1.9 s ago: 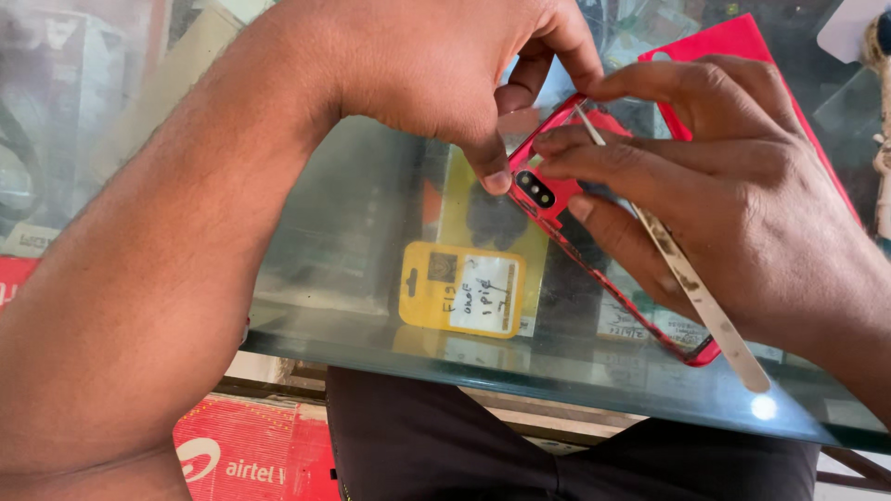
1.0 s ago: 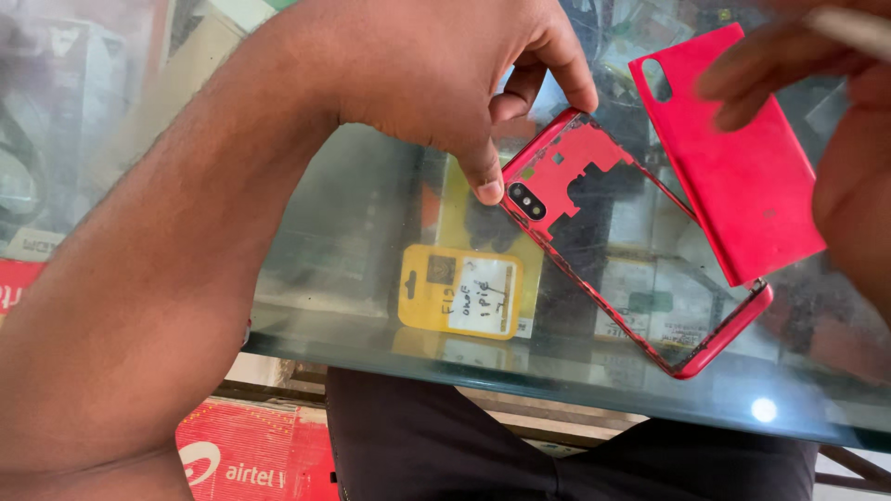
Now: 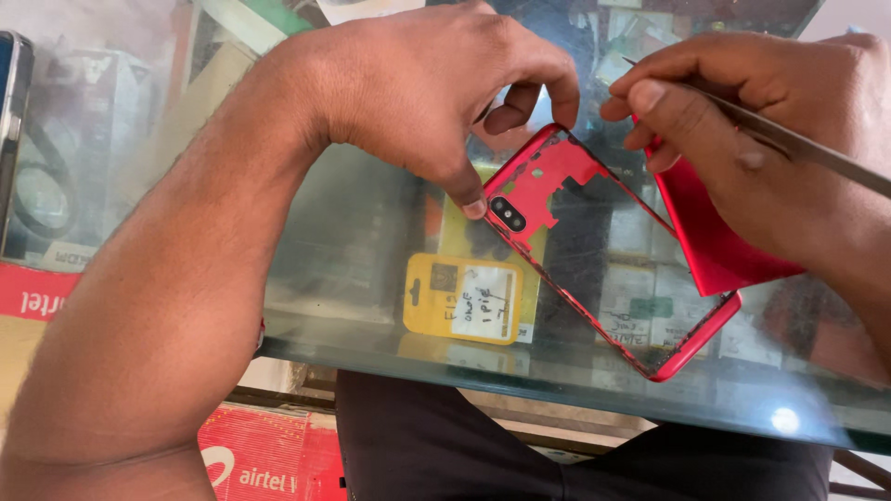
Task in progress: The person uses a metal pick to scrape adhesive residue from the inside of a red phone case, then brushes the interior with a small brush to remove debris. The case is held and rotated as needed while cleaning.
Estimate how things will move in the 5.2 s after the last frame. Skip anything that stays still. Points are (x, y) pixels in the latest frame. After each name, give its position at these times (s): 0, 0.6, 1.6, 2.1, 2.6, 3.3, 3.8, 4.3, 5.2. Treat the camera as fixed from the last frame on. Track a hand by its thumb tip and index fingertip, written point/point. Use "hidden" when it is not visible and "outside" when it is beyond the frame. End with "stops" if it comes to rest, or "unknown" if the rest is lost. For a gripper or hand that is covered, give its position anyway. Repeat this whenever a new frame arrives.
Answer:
red phone housing frame: (607, 252) (545, 193) (504, 223) (517, 210) (513, 215) (511, 218) (506, 200) (490, 193) (501, 163)
metal tweezers: (773, 131) (710, 140) (639, 86) (614, 155) (623, 105) (631, 94) (703, 72) (758, 120) (758, 120)
small red brush: hidden hidden hidden hidden hidden hidden hidden outside (723, 174)
left hand: (451, 203)/(547, 123) (470, 101)/(588, 47) (577, 75)/(609, 88) (567, 72)/(596, 85) (570, 73)/(601, 86) (569, 68)/(601, 85) (562, 56)/(596, 73) (547, 66)/(573, 78) (547, 27)/(534, 39)
right hand: (655, 69)/(631, 86) (654, 117)/(634, 9) (650, 101)/(637, 68) (631, 157)/(619, 146) (631, 145)/(632, 139) (646, 150)/(642, 145) (731, 78)/(707, 56) (688, 292)/(707, 267) (754, 241)/(731, 154)

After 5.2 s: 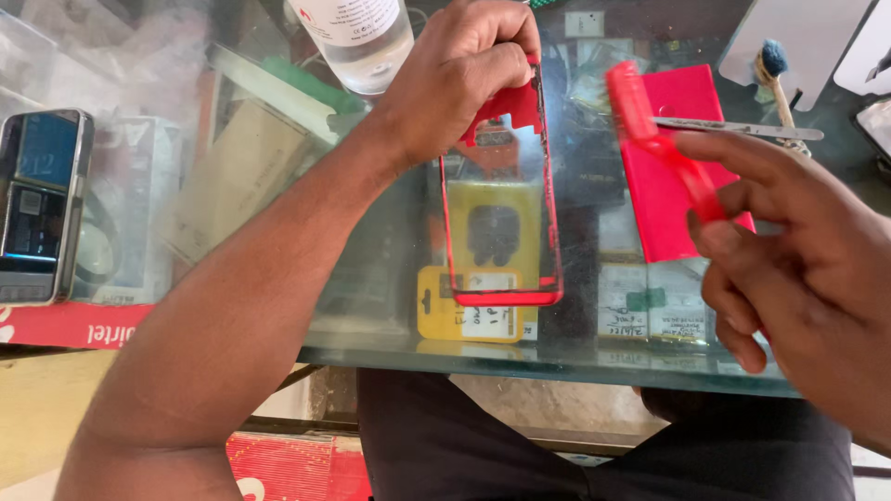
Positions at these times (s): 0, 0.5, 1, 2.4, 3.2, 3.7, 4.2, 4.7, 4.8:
red phone housing frame: (494, 181) (511, 179) (506, 186) (482, 222) (491, 210) (484, 195) (491, 199) (488, 211) (491, 207)
small red brush: (685, 170) (636, 126) (627, 156) (617, 235) (616, 164) (604, 197) (624, 229) (619, 235) (614, 157)
left hand: (521, 62)/(512, 73) (511, 60)/(496, 66) (505, 68)/(505, 77) (515, 101)/(513, 112) (512, 93)/(511, 106) (504, 77)/(509, 91) (513, 76)/(521, 92) (512, 95)/(520, 109) (514, 94)/(521, 108)
right hand: (730, 228)/(699, 154) (685, 158)/(635, 127) (684, 190)/(646, 151) (702, 218)/(648, 185) (681, 197)/(631, 145) (663, 216)/(600, 180) (704, 225)/(644, 191) (670, 211)/(611, 194) (673, 188)/(623, 156)

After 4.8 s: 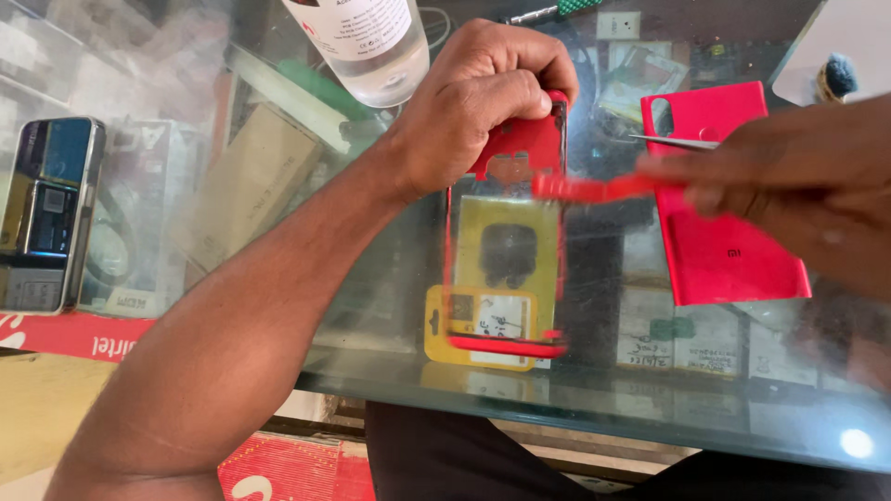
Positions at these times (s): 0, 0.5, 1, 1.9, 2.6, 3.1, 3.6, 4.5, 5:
red phone housing frame: (507, 223) (507, 224) (506, 220) (523, 194) (524, 168) (544, 193) (562, 191) (514, 182) (529, 195)
small red brush: (643, 181) (645, 272) (646, 294) (846, 27) (574, 420) (781, 217) (731, 86) (666, 113) (673, 109)
left hand: (536, 103)/(544, 118) (533, 95)/(541, 112) (534, 85)/(545, 103) (509, 40)/(538, 61) (486, 1)/(512, 39) (554, 70)/(591, 71) (567, 141)/(564, 51) (550, 112)/(533, 27) (546, 147)/(542, 60)
right hand: (709, 209)/(654, 174) (711, 238)/(662, 210) (713, 253)/(661, 231) (785, 113)/(761, 74) (622, 405)/(530, 402) (728, 151)/(704, 83) (762, 116)/(743, 60) (701, 151)/(675, 99) (752, 135)/(692, 97)

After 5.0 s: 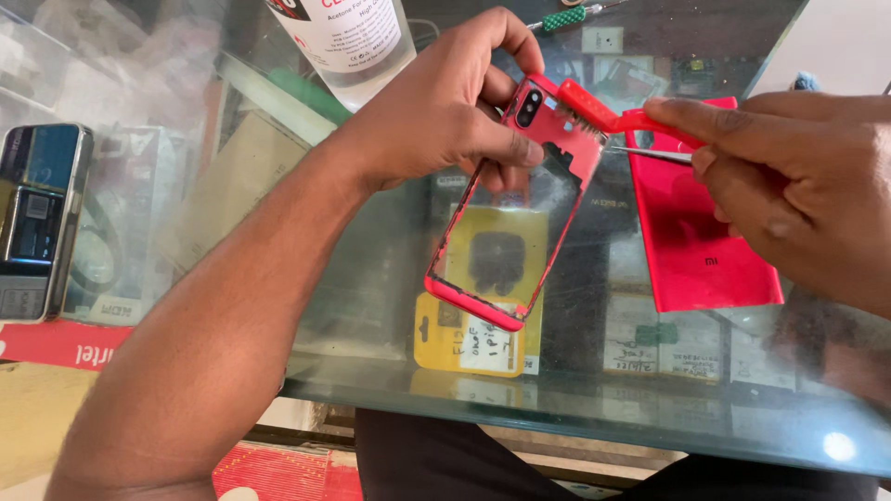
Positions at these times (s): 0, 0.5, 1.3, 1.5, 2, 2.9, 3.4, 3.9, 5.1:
red phone housing frame: (517, 205) (506, 227) (512, 223) (524, 215) (536, 210) (515, 228) (519, 226) (518, 229) (511, 233)
small red brush: (654, 122) (659, 147) (648, 163) (649, 164) (689, 188) (695, 217) (615, 170) (674, 215) (590, 166)
left hand: (533, 158)/(529, 75) (515, 183)/(540, 118) (524, 181)/(553, 123) (533, 167)/(562, 110) (550, 160)/(577, 101) (540, 172)/(567, 118) (542, 170)/(572, 118) (538, 174)/(559, 122) (530, 182)/(559, 128)
right hand: (729, 149)/(672, 112) (711, 178)/(664, 134) (736, 203)/(677, 151) (724, 208)/(663, 147) (748, 223)/(688, 169) (751, 274)/(713, 210) (688, 243)/(643, 175) (734, 286)/(688, 202) (667, 238)/(625, 175)

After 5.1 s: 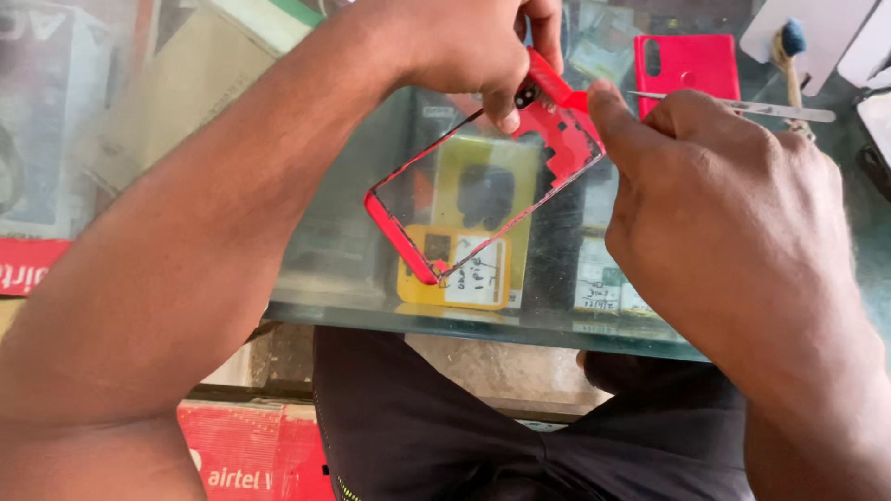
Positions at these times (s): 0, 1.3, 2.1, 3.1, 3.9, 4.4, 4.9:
red phone housing frame: (486, 180) (505, 172) (516, 147) (508, 174) (478, 185) stops
small red brush: (585, 102) (683, 220) (661, 256) (634, 71) (593, 162) (571, 228) (586, 137)
left hand: (509, 127)/(541, 72) (508, 120)/(520, 62) (517, 79)/(523, 49) (497, 108)/(521, 55) (477, 134)/(494, 68) stops
right hand: (649, 177)/(617, 113) (691, 275)/(692, 215) (679, 293)/(680, 236) (662, 78)/(643, 72) (614, 165)/(569, 149) (607, 239)/(565, 219) (624, 141)/(584, 116)

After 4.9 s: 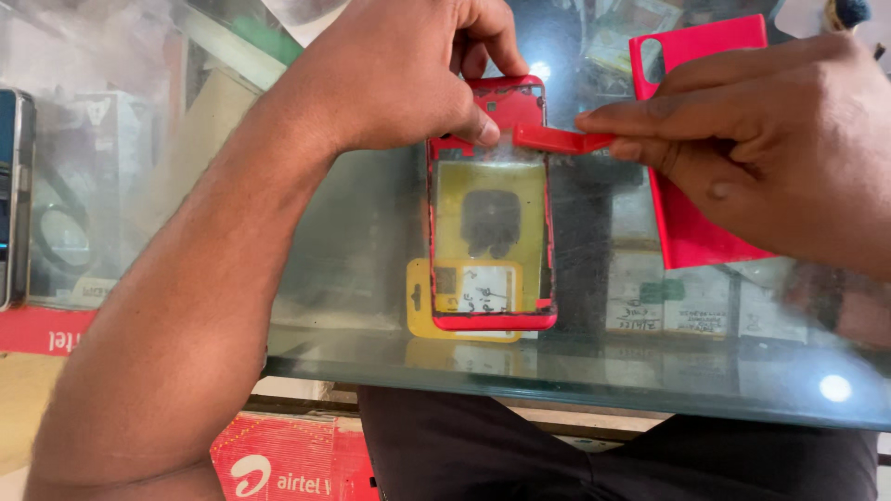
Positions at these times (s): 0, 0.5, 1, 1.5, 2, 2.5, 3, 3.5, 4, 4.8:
red phone housing frame: (490, 205) (479, 211) (479, 210) (486, 211) (454, 209) (508, 203) (504, 196) (482, 203) stops
small red brush: (606, 142) (565, 289) (595, 136) outside (600, 100) (655, 364) (680, 72) (584, 224) (589, 157) (576, 239)
left hand: (482, 150)/(500, 81) (483, 152)/(497, 81) (484, 150)/(508, 79) (489, 125)/(516, 67) (468, 69)/(513, 4) (525, 76)/outside (496, 125)/(513, 76) (488, 144)/(512, 85) (492, 146)/(512, 79) (494, 148)/(506, 78)
right hand: (653, 140)/(600, 120) (622, 291)/(545, 280) (655, 156)/(576, 135) (766, 61)/(730, 19) (612, 161)/(573, 121) (709, 329)/(665, 340) (736, 107)/(681, 85) (632, 222)/(578, 208) (637, 187)/(579, 168) (642, 265)/(564, 246)

